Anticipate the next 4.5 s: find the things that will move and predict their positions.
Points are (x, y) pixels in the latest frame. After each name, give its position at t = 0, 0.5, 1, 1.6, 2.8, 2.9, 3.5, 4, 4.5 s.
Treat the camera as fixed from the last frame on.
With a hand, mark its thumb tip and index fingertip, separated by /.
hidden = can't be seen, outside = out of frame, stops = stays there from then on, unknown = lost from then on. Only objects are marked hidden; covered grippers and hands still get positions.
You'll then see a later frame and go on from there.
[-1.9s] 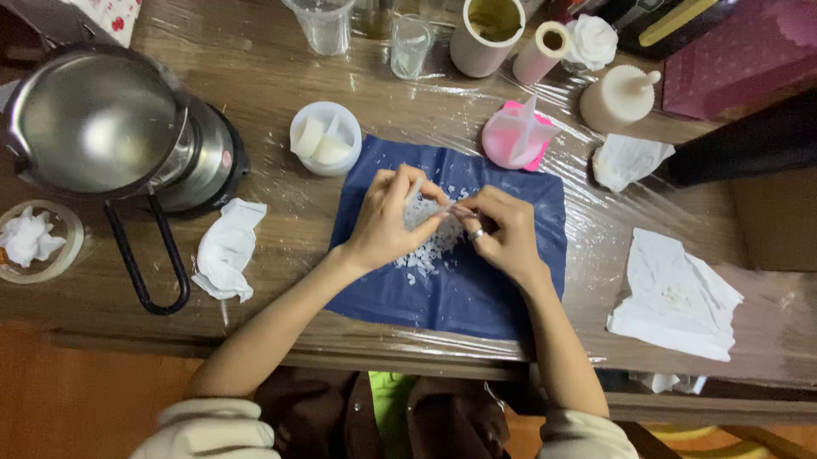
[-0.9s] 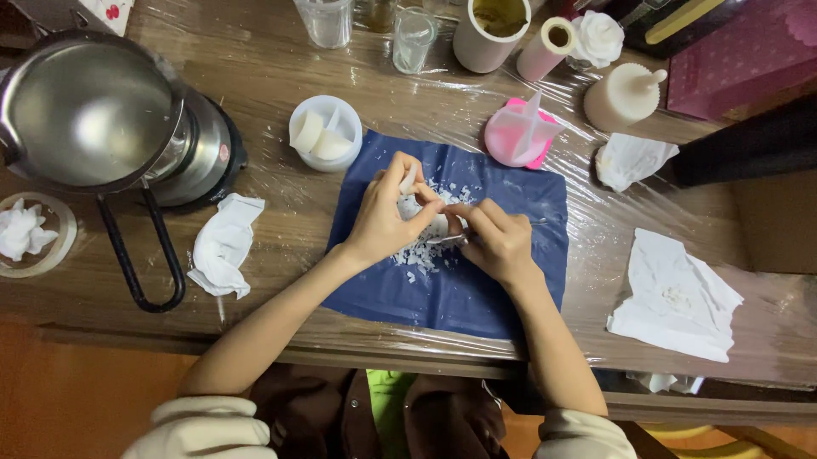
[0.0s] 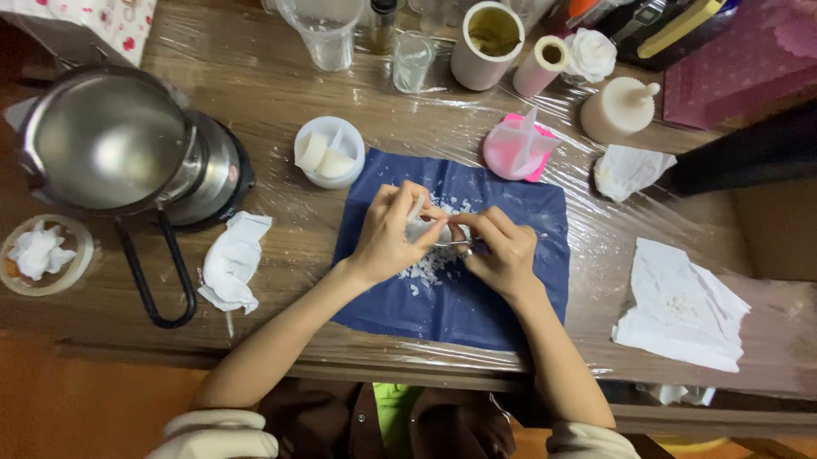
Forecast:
small white wax piece: (416, 209) (405, 193) (451, 220) (429, 207) (437, 223) (437, 223) (436, 226) (442, 225) (455, 216)
left hand: (438, 219)/(423, 211) (434, 212)/(414, 204) (436, 213)/(441, 228) (438, 228)/(444, 205) (454, 236)/(463, 215) (456, 241)/(464, 218) (462, 236)/(460, 230) (468, 228)/(456, 229) (452, 228)/(461, 194)
right hand: (451, 227)/(453, 223) (446, 241)/(449, 235) (452, 238)/(453, 217) (461, 232)/(455, 229) (447, 243)/(435, 205) (445, 246)/(435, 205) (447, 244)/(437, 209) (448, 240)/(440, 212) (460, 229)/(452, 197)

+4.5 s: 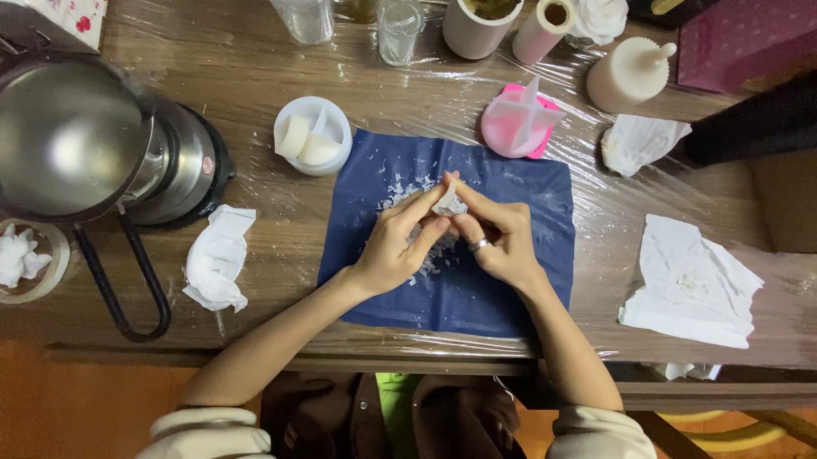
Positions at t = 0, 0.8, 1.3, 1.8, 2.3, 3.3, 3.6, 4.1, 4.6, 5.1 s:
small white wax piece: (449, 201) (444, 207) (442, 201) (442, 212) (431, 215) (433, 226) stops
thin metal carving tool: hidden (445, 220) (459, 208) hidden hidden hidden hidden hidden hidden hidden
left hand: (446, 215)/(455, 178) (450, 219)/(455, 207) (446, 212)/(457, 191) (461, 224)/(466, 204) (458, 246)/(443, 229) (456, 240)/(433, 242) stops
right hand: (455, 215)/(446, 181) (455, 226)/(436, 187) (461, 213)/(444, 173) (451, 233)/(440, 183) (448, 240)/(431, 189) (451, 243)/(430, 208) stops

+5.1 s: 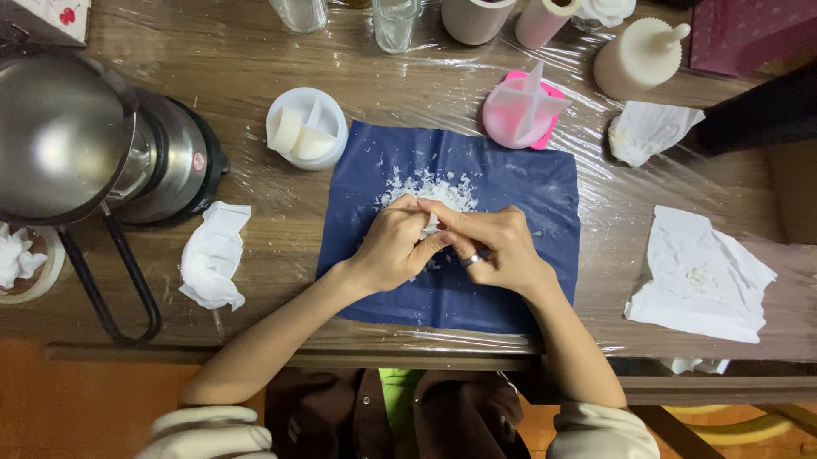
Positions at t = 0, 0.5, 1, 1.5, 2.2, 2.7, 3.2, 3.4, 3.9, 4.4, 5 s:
right hand: (446, 236)/(427, 207) (454, 229)/(427, 208) (449, 227)/(429, 186) (450, 243)/(425, 199) (453, 237)/(431, 206) stops

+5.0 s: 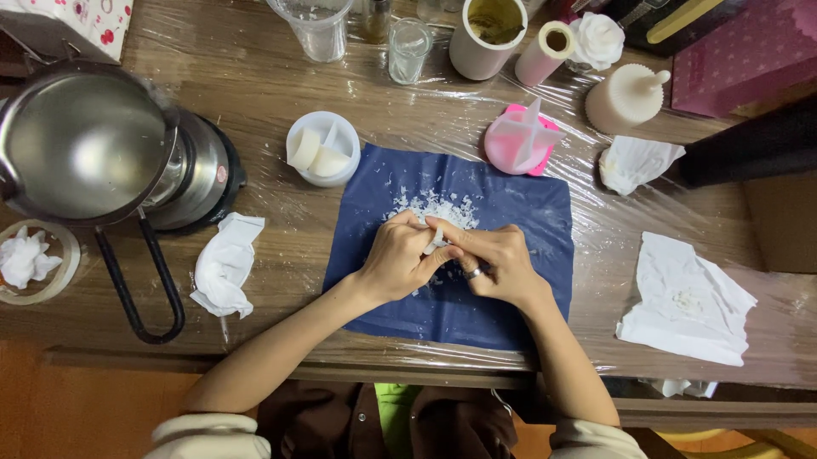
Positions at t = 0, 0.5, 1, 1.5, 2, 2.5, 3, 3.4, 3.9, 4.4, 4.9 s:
small white wax piece: (437, 238) (443, 237) (440, 242) (435, 247) (430, 230) (424, 211) (436, 204) (445, 220) (453, 215) (457, 218) (458, 225)
thin metal carving tool: hidden hidden hidden hidden hidden (459, 222) (461, 213) (468, 209) (470, 207) (472, 213) (472, 218)
left hand: (462, 249)/(428, 256) (464, 251)/(428, 258) (461, 250)/(425, 259) (462, 249)/(423, 263) (446, 223)/(439, 239) (423, 213)/(434, 203) (426, 207)/(452, 176) (450, 218)/(460, 190) (456, 228)/(461, 200) (456, 229)/(467, 198) (460, 237)/(472, 207)
right hand: (456, 250)/(434, 225) (456, 254)/(437, 212) (455, 252)/(432, 222) (460, 249)/(432, 229) (475, 218)/(466, 194) (462, 226)/(456, 222) (468, 218)/(460, 216) (479, 210)/(467, 214) (477, 209)/(461, 201) (479, 214)/(464, 217) (477, 219)/(464, 223)

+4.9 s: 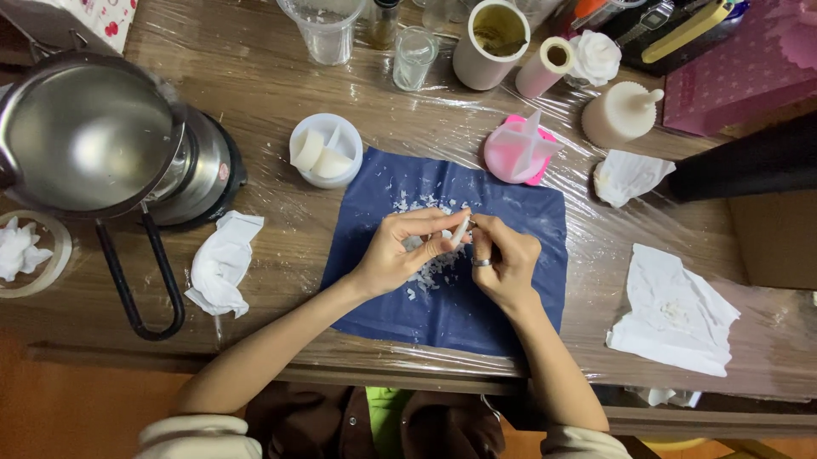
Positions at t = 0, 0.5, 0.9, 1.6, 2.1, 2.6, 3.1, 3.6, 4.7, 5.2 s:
thin metal carving tool: (472, 224) hidden hidden hidden hidden hidden (497, 243) (491, 235) (489, 240) (490, 245)
left hand: (461, 242)/(473, 214) (456, 240)/(468, 214) (455, 239)/(468, 212) (451, 233)/(466, 207) (452, 238)/(464, 214) (454, 239)/(465, 209) (444, 227)/(458, 196) (450, 233)/(467, 201) (456, 243)/(466, 218) (455, 246)/(467, 219)
right hand: (477, 226)/(464, 229) (474, 229)/(461, 230) (472, 231)/(459, 230) (466, 237)/(453, 240) (464, 241)/(455, 244) (464, 239)/(454, 250) (463, 238)/(477, 254) (478, 226)/(471, 228) (473, 228)/(461, 228) (469, 233)/(461, 234)

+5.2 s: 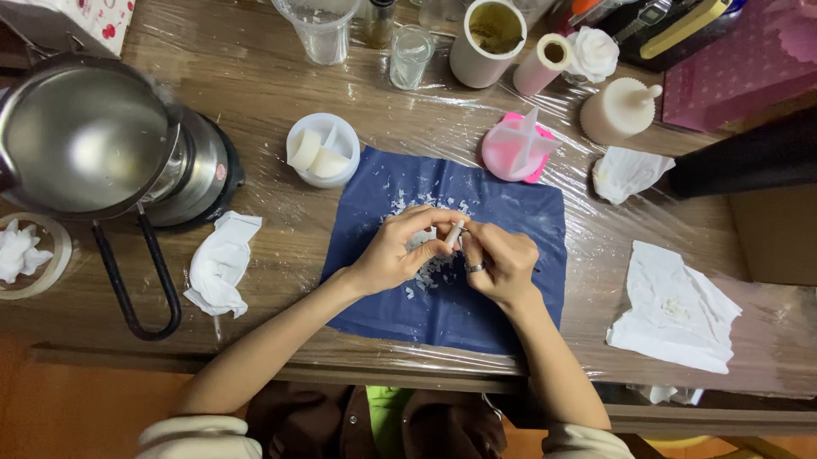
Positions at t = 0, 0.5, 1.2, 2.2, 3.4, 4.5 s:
left hand: (451, 245)/(464, 218) (450, 244)/(463, 217) (451, 246)/(463, 218) (449, 248)/(463, 221) (450, 243)/(462, 218) (449, 245)/(447, 214)
right hand: (466, 232)/(458, 233) (466, 235)/(458, 238) (464, 242)/(458, 245) (462, 246)/(456, 249) stops

